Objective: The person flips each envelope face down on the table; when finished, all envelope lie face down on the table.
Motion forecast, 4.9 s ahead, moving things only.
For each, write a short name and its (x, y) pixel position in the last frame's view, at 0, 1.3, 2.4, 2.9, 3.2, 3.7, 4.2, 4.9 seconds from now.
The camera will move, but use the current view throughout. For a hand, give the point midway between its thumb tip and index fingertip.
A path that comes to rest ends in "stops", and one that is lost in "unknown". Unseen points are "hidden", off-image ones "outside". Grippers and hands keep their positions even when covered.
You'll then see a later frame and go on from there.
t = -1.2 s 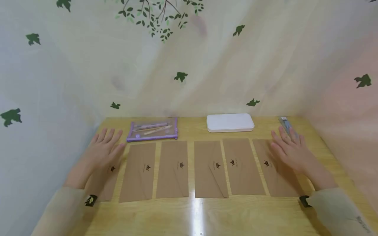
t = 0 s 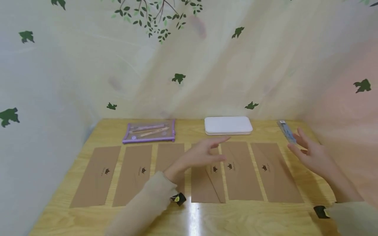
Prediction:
left hand: (229, 147) (266, 168) (267, 171) (267, 170) (267, 169) (266, 168) (264, 165) (268, 167)
right hand: (294, 136) (283, 162) (289, 161) (293, 162) (288, 162) (287, 161) (294, 156) (291, 154)

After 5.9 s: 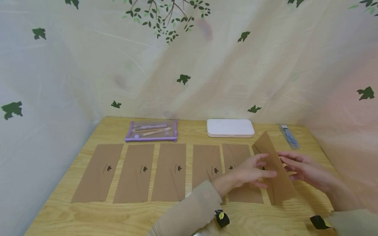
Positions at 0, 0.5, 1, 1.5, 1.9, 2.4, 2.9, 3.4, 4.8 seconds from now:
left hand: (273, 164) (271, 160) (268, 162) (268, 166) (270, 173) (271, 179) (271, 176) (271, 177) (235, 165)
right hand: (279, 157) (274, 160) (272, 162) (276, 163) (282, 163) (287, 162) (287, 159) (287, 158) (257, 158)

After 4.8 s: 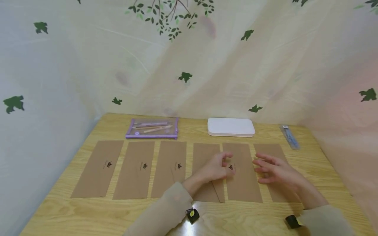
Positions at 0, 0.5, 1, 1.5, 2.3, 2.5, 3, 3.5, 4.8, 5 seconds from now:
left hand: (235, 164) (238, 167) (240, 173) (239, 172) (239, 170) (240, 169) (242, 167) (247, 166) (244, 157) (245, 159)

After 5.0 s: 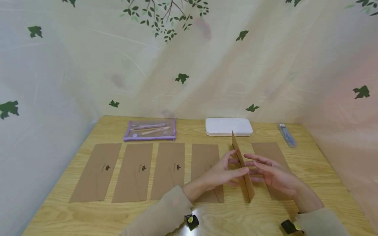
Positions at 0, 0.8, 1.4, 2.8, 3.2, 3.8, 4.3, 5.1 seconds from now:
left hand: (243, 158) (239, 159) (232, 161) (232, 163) (232, 164) (228, 165) (209, 158) (202, 163)
right hand: (250, 160) (251, 157) (251, 156) (249, 157) (249, 157) (245, 155) (231, 156) (222, 160)

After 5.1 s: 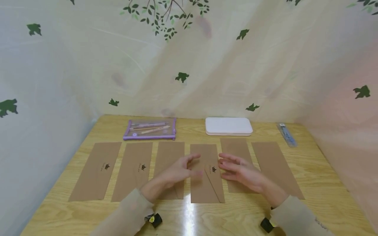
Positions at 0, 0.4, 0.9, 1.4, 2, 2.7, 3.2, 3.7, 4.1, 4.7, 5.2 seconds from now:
right hand: (222, 160) (222, 161) (222, 160) (221, 158) (221, 159) (224, 155) (224, 152) (217, 149) (212, 152) (211, 156) (211, 158)

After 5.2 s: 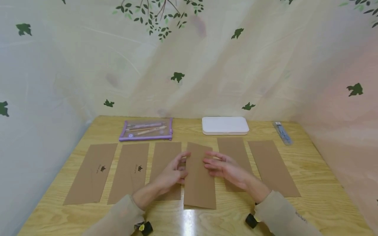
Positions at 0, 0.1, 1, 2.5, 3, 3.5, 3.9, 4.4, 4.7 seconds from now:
left hand: (190, 163) (189, 163) (189, 162) (171, 158) (162, 155) (157, 159) stops
right hand: (208, 157) (208, 157) (214, 154) (207, 153) (188, 160) (181, 159) stops

